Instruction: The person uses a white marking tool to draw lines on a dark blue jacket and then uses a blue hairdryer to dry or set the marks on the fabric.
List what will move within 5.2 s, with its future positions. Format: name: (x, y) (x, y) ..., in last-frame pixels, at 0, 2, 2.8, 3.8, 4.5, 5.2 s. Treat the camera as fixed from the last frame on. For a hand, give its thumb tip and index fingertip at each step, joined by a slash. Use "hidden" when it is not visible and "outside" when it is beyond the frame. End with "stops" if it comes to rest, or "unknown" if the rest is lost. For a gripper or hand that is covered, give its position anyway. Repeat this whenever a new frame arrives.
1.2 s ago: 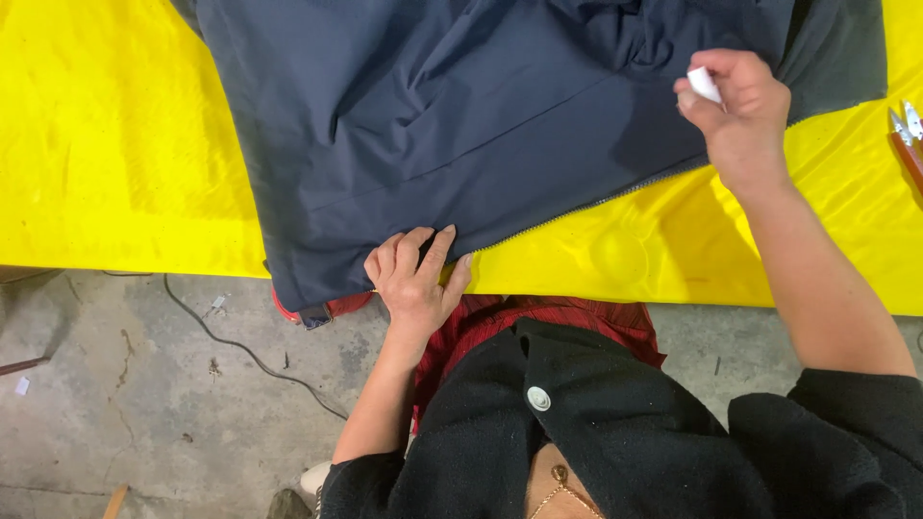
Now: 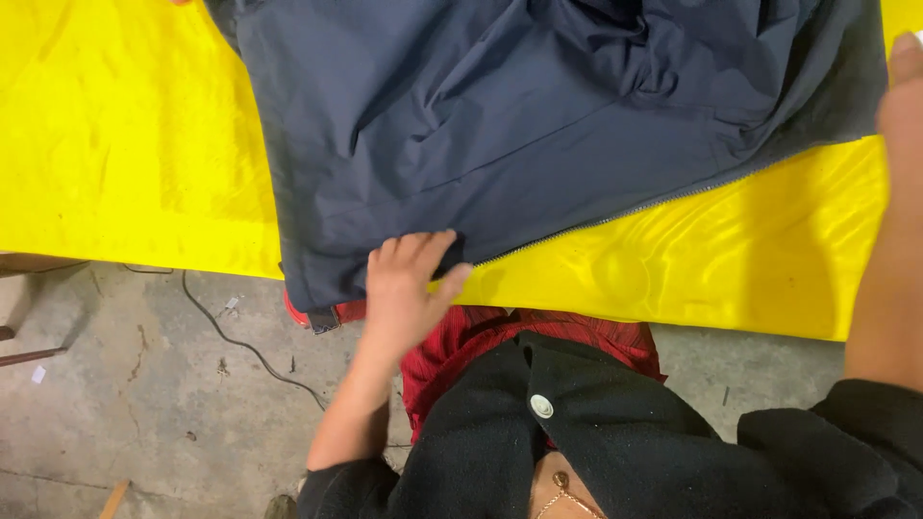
small brush tool with bluish-white head: hidden hidden (623, 109) (485, 167) (622, 80) (684, 150)
left hand: (466, 266)/(450, 231) (492, 240)/(448, 157) (493, 238)/(445, 155) (488, 242)/(439, 159) (487, 238)/(418, 162) (487, 238)/(420, 160)

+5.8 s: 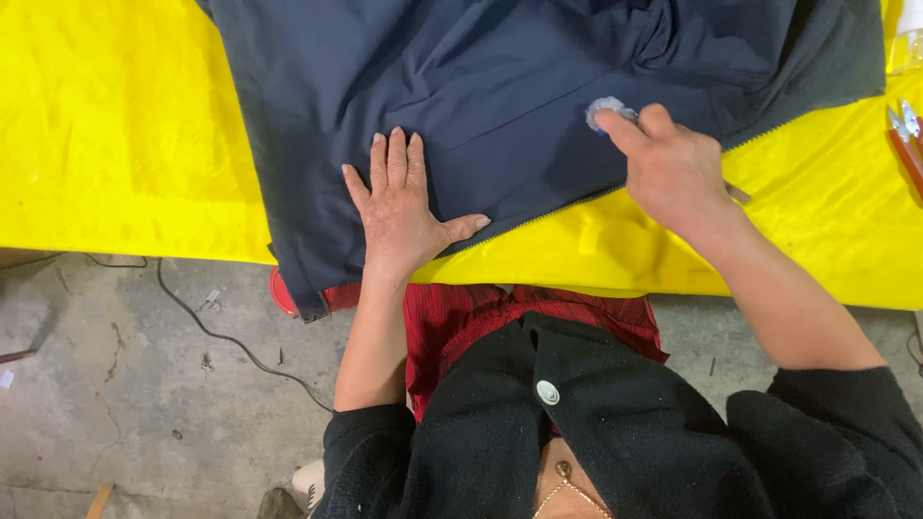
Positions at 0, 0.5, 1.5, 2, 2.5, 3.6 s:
small brush tool with bluish-white head: (616, 120) (647, 59) (724, 66) hidden hidden (490, 137)
right hand: (649, 149)/(603, 119) (679, 101)/(639, 56) (752, 90)/(734, 62) unknown

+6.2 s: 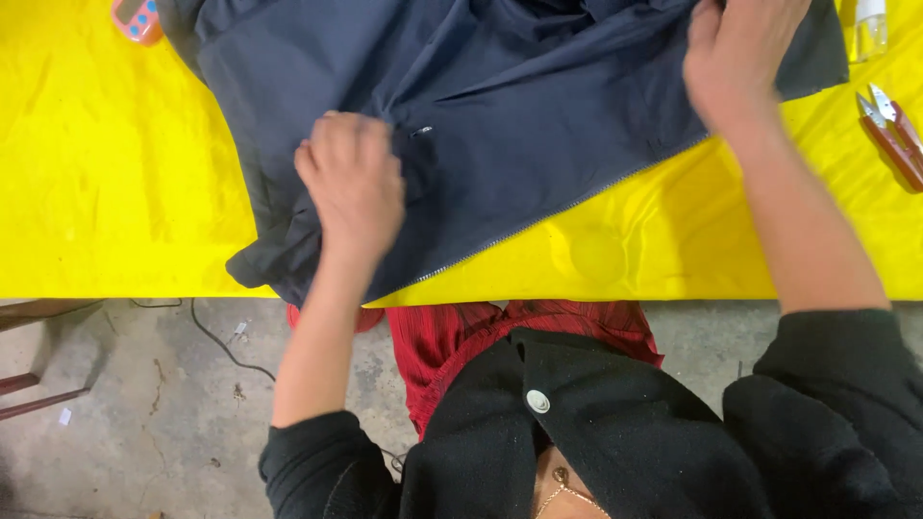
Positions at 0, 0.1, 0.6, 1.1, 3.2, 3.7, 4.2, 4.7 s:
dark blue jacket: (483, 115) (482, 115) (482, 110) (484, 113) (491, 139) (444, 113) stops
left hand: (393, 162)/(382, 136) (446, 189)/(437, 149) (463, 204)/(441, 145) (432, 280)/(421, 229) (402, 65)/(392, 25) (460, 169)/(418, 96) (438, 187)/(395, 117) (398, 159)/(366, 115)

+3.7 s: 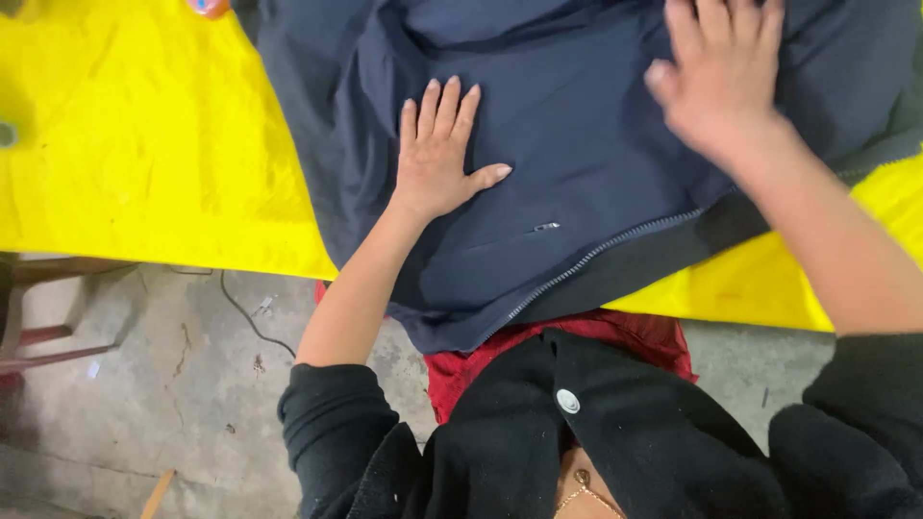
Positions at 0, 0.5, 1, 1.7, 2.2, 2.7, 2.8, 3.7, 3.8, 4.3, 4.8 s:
light blue hair dryer: hidden outside outside hidden hidden hidden hidden (88, 48) (97, 45) (123, 121) (391, 130)
left hand: (509, 167)/(474, 89) (485, 183)/(450, 109) (448, 153)/(421, 105) (374, 196)/(377, 156) unknown
right hand: (659, 67)/outside (566, 192)/(587, 153) (573, 162)/(585, 107) (524, 177)/(513, 130) (382, 176)/(372, 132) (397, 220)/(378, 173) (396, 217)/(378, 171) (381, 188)/(368, 147) (373, 179)/(362, 143) (480, 253)/(466, 226) (591, 183)/(605, 123)

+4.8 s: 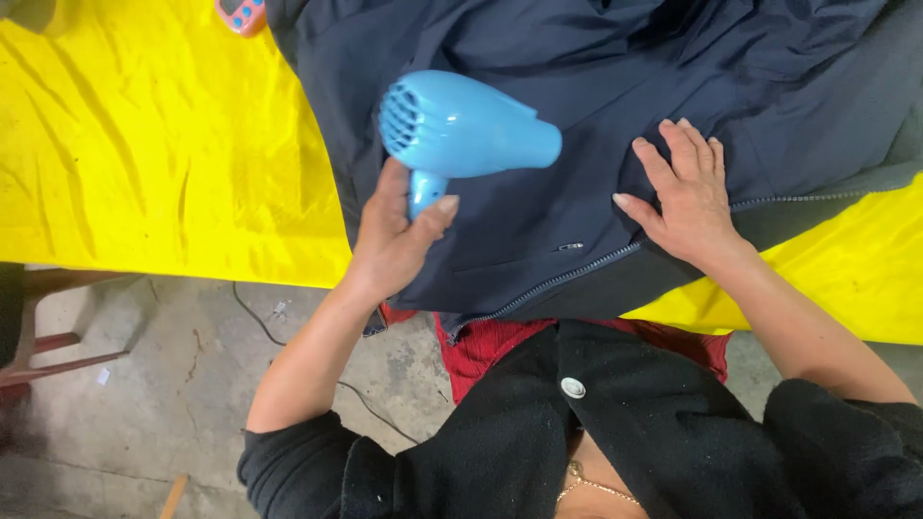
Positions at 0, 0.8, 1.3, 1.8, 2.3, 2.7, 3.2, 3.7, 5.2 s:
light blue hair dryer: (454, 136) (425, 108) (375, 201) (437, 196) (354, 189) (320, 138) (481, 124) (458, 228) (498, 173)
left hand: (446, 199)/(425, 155) (430, 177)/(405, 131) (378, 262)/(365, 233) (431, 259)/(422, 227) (369, 252)/(351, 223) (348, 201)/(313, 161) (483, 190)/(469, 146) (436, 280)/(434, 250) (473, 233)/(466, 206)
right hand: (615, 197)/(635, 143) (628, 189)/(649, 142) (545, 243)/(540, 195) (629, 100)/(657, 40) (536, 182)/(540, 127) (486, 99)/(480, 43) (667, 59)/(690, 15) (663, 116)/(691, 59) (678, 85)/(701, 38)

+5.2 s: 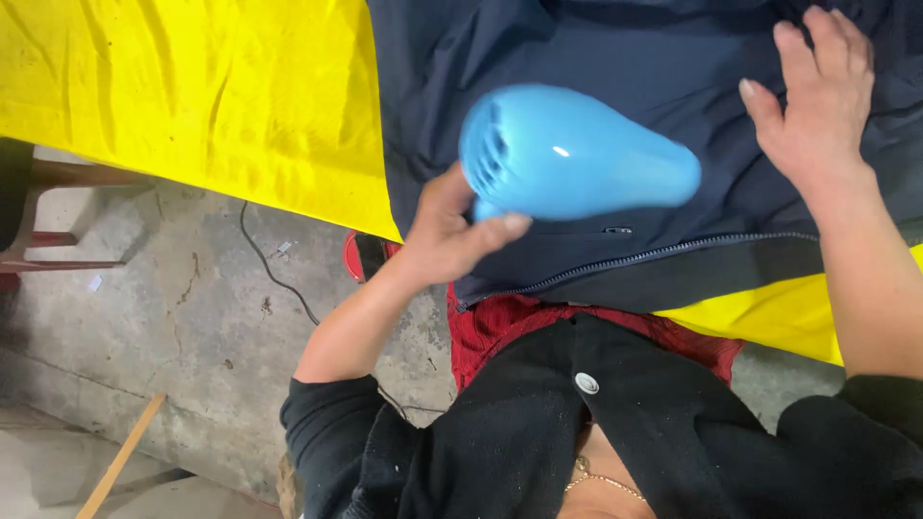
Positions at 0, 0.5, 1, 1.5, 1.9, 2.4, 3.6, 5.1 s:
light blue hair dryer: (562, 159) (400, 208) (420, 182) (553, 188) (549, 201) outside (72, 15) (107, 33)
left hand: (518, 220)/(512, 190) (380, 258)/(370, 221) (403, 226)/(398, 206) (494, 230)/(487, 208) (493, 248)/(499, 194) (126, 66)/(119, 66) (90, 61)/(91, 79) (373, 73)/(366, 80)
right hand: (746, 81)/(782, 29) (677, 159)/(698, 97) (559, 197)/(549, 149) (696, 130)/(714, 75) (695, 129)/(713, 76) (694, 125)/(711, 75) (691, 125)/(712, 80) (765, 243)/(760, 223)

